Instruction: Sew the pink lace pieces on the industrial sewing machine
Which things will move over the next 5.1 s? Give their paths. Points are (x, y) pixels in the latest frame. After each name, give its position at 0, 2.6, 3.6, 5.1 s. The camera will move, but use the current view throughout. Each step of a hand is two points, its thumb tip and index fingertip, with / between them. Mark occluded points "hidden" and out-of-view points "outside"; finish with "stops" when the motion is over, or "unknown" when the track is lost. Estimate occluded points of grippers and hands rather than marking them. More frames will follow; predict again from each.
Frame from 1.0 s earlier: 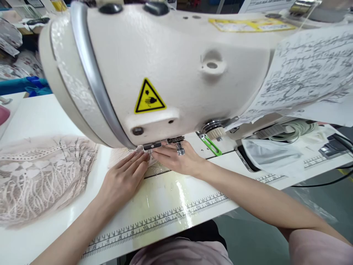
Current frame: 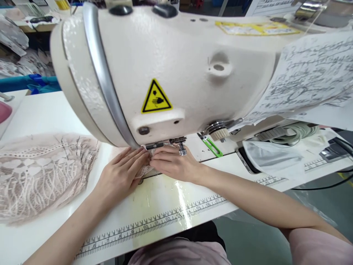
pink lace piece: (139, 162) (136, 157) stops
left hand: (139, 168)/(149, 154) (147, 164)/(152, 150) (142, 165)/(148, 153) (146, 163)/(149, 150)
right hand: (157, 159)/(152, 165) (165, 149)/(155, 151) (157, 157)/(151, 156) (163, 153)/(156, 159)

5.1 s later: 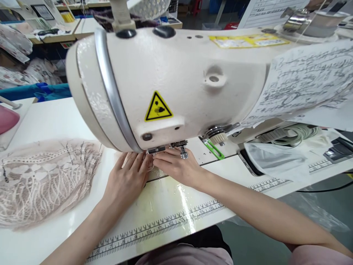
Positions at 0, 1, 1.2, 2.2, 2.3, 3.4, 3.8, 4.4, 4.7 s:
pink lace piece: (138, 158) (134, 155) (135, 156) (134, 155) (134, 155) (134, 154) (130, 151) (117, 133) (117, 133)
left hand: (149, 167)/(151, 153) (148, 165)/(152, 153) (145, 169)/(154, 157) (144, 165)/(148, 155) (144, 165)/(148, 155) (144, 167)/(150, 152) (143, 155)/(143, 150) (92, 159)/(85, 139) (59, 189)/(49, 174)
right hand: (165, 157)/(158, 162) (168, 155)/(154, 152) (162, 159)/(155, 156) (156, 165)/(149, 154) (156, 164)/(150, 153) (155, 164)/(150, 152) (159, 154)/(158, 154) (160, 155)/(158, 158) (160, 155)/(158, 158)

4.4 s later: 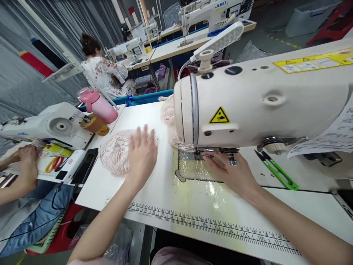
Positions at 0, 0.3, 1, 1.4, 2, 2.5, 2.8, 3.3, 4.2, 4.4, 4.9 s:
pink lace piece: (122, 152) (129, 149) (182, 177) (184, 180) (181, 177) (181, 176) (181, 174) (174, 170) (186, 166) (186, 169) (185, 170)
left hand: (156, 144)/(155, 130) (138, 156)/(134, 146) (200, 185)/(202, 170) (199, 173)/(205, 159) (195, 164)/(201, 152) (194, 164)/(201, 152) (195, 164)/(202, 152) (171, 198)/(179, 198) (185, 162)/(193, 168) (185, 161)/(194, 164) (180, 164)/(197, 156)
right hand: (207, 155)/(204, 158) (207, 154)/(204, 158) (215, 161)/(200, 160) (218, 159)/(209, 165) (215, 157)/(208, 160) (214, 156)/(206, 159) (214, 156)/(206, 159) (215, 162)/(203, 166) (202, 166)/(201, 161) unknown

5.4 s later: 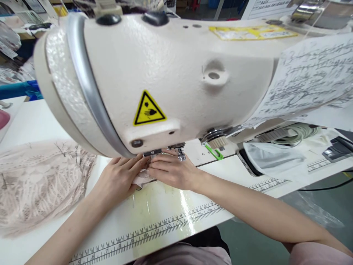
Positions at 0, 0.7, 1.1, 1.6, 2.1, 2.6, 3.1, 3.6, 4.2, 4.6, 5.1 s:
pink lace piece: (140, 173) (142, 170) (144, 169) (144, 167) (141, 169) (141, 167) (139, 165) stops
left hand: (130, 175)/(147, 157) (141, 172)/(150, 156) (144, 171)/(150, 156) (142, 170)/(155, 156) (136, 170)/(148, 159) (140, 171)/(146, 158) (145, 170)/(146, 157) (146, 170)/(147, 157) (148, 169)/(146, 154) (147, 168)/(146, 154) (140, 167)/(144, 166)
right hand: (153, 167)/(150, 172) (162, 158)/(157, 164) (161, 158)/(159, 162) (162, 157)/(158, 160) (156, 164)/(149, 167) (157, 163)/(154, 167) (159, 159)/(156, 162) (160, 159)/(157, 161) (163, 155)/(158, 159) (167, 155)/(156, 154) (159, 158)/(155, 159)

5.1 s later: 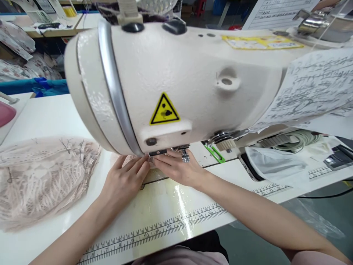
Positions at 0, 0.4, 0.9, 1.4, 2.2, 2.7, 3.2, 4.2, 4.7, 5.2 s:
pink lace piece: (141, 162) (139, 161) (140, 165) (137, 164) (143, 172) (142, 172) (143, 172) (143, 168) (138, 161) (136, 160)
left hand: (143, 167)/(147, 166) (142, 166)/(146, 165) (138, 170)/(139, 178) (143, 174)/(137, 183) (144, 180)/(154, 161) (143, 178)/(153, 159) (147, 177)/(154, 158) (147, 175)/(155, 158) (145, 171)/(152, 167) (144, 168)/(147, 168)
right hand: (162, 158)/(158, 160) (162, 159)/(156, 161) (154, 173)/(151, 173) (146, 185)/(150, 182) (152, 177)/(152, 181) (152, 178)/(152, 180) unknown

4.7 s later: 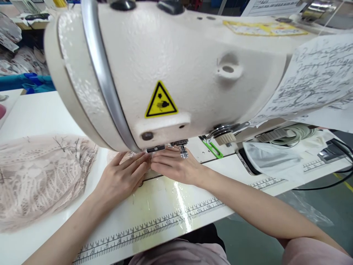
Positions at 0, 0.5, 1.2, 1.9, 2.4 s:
left hand: (143, 168)/(150, 164) (142, 165)/(145, 165) (141, 164)/(144, 158) (144, 165)/(151, 153) (144, 165)/(152, 155)
right hand: (159, 160)/(154, 166) (159, 160)/(152, 165) (166, 153)/(155, 155) unknown

